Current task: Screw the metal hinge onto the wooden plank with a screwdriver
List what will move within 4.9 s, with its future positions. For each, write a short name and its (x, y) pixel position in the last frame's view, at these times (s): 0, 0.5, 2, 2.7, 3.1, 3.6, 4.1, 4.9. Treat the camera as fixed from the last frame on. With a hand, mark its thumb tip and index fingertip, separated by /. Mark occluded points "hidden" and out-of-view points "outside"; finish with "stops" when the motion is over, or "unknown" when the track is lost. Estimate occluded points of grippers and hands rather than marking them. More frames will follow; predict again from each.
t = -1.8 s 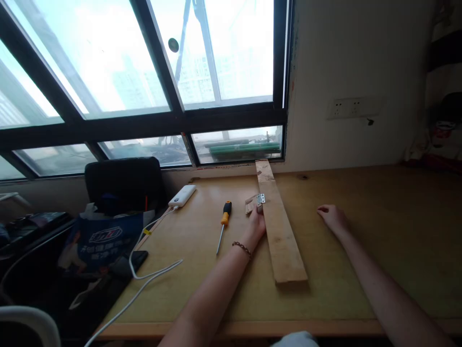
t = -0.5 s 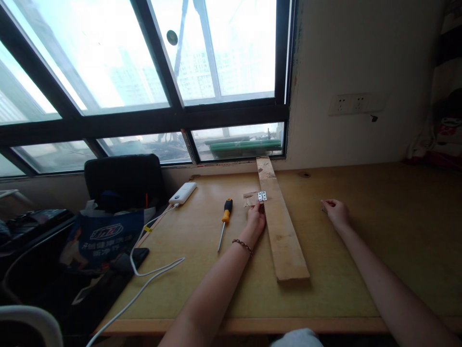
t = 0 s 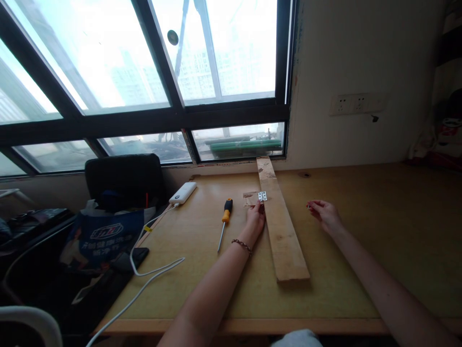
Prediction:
small dark screw: (309, 207) (262, 194) (261, 197) hidden hidden hidden hidden hidden
small dark screw: hidden (324, 213) (324, 213) (324, 211) (324, 210) (293, 196) (266, 193) (265, 195)
right hand: (307, 202)/(310, 204) (262, 194)/(263, 192) (260, 198)/(261, 197) (322, 210)/(327, 208) (324, 209)/(324, 209) (293, 195)/(294, 196) (266, 193)/(267, 193) (266, 196)/(266, 196)

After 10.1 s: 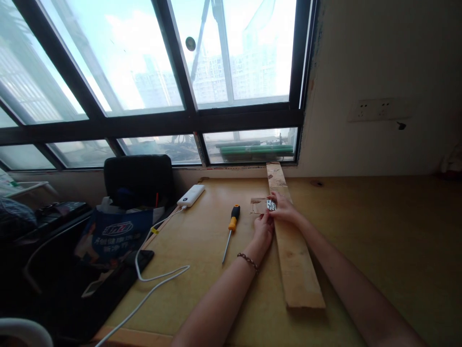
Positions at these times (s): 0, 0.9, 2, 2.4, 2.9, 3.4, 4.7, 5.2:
black and yellow screwdriver: (232, 225) (230, 202) (251, 180) (254, 179) (255, 180) (259, 179) stops
left hand: (268, 209)/(270, 209) (234, 197)/(226, 200) (261, 168)/(256, 177) (265, 170)/(259, 178) (266, 176)/(262, 181) (273, 181)/(264, 178) (268, 181)/(261, 178) (268, 181)/(259, 174)

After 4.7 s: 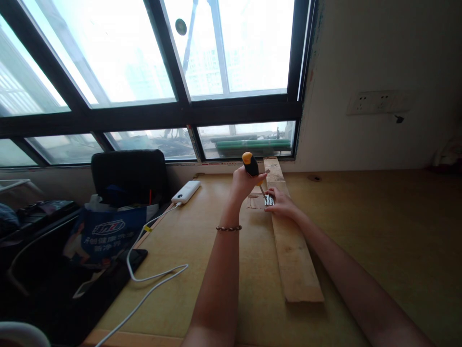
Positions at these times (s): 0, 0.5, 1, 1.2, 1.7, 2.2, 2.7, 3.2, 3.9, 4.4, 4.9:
black and yellow screwdriver: (255, 174) (256, 174) (258, 172) (259, 172) (255, 173) (257, 173) (255, 175) (256, 178) (260, 178) (267, 182) (259, 179)
left hand: (266, 175)/(258, 173) (266, 176)/(256, 169) (263, 176)/(256, 162) (263, 177)/(257, 161) (266, 178)/(254, 164) (265, 180)/(255, 158) (265, 175)/(252, 162) (267, 180)/(256, 173) (267, 186)/(265, 172) (276, 196)/(276, 188) (272, 185)/(268, 179)

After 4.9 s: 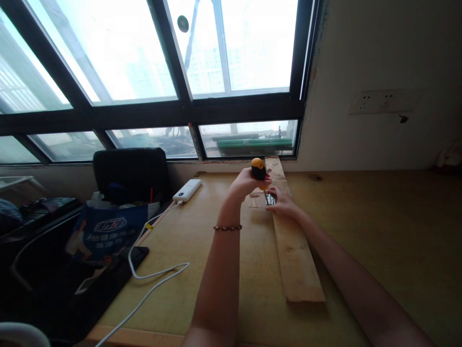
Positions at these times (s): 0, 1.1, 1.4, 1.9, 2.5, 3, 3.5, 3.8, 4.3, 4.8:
black and yellow screwdriver: (261, 177) (248, 173) (248, 174) (248, 174) (252, 172) (256, 172) (259, 174) (264, 175) stops
left hand: (274, 184)/(270, 178) (259, 169)/(251, 169) (260, 170)/(251, 169) (260, 170)/(252, 169) (264, 170)/(256, 169) (269, 171)/(261, 169) (272, 173)/(264, 171) (276, 179)/(270, 174) (272, 181)/(267, 171) (277, 180)/(271, 171)
right hand: (267, 209)/(267, 191) (267, 209)/(267, 192) (268, 210)/(266, 194) (267, 211)/(266, 191) (275, 205)/(276, 188) stops

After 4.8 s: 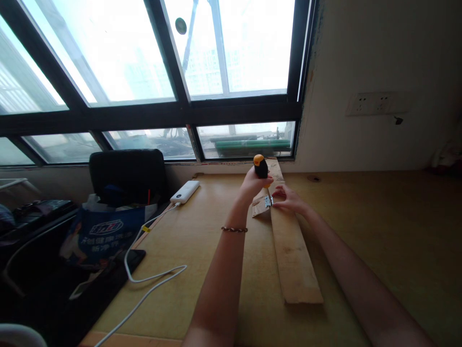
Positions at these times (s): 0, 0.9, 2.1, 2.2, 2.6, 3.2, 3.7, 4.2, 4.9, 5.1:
black and yellow screwdriver: (263, 175) (253, 176) (254, 174) (255, 174) (256, 174) (260, 174) (260, 174) (261, 174) (263, 174) (266, 174)
left hand: (274, 181)/(268, 172) (266, 178)/(253, 171) (264, 174)/(256, 168) (264, 174)/(255, 168) (265, 176)/(258, 168) (269, 176)/(262, 167) (269, 177)/(262, 167) (269, 177)/(263, 167) (272, 177)/(266, 168) (274, 179)/(270, 168)

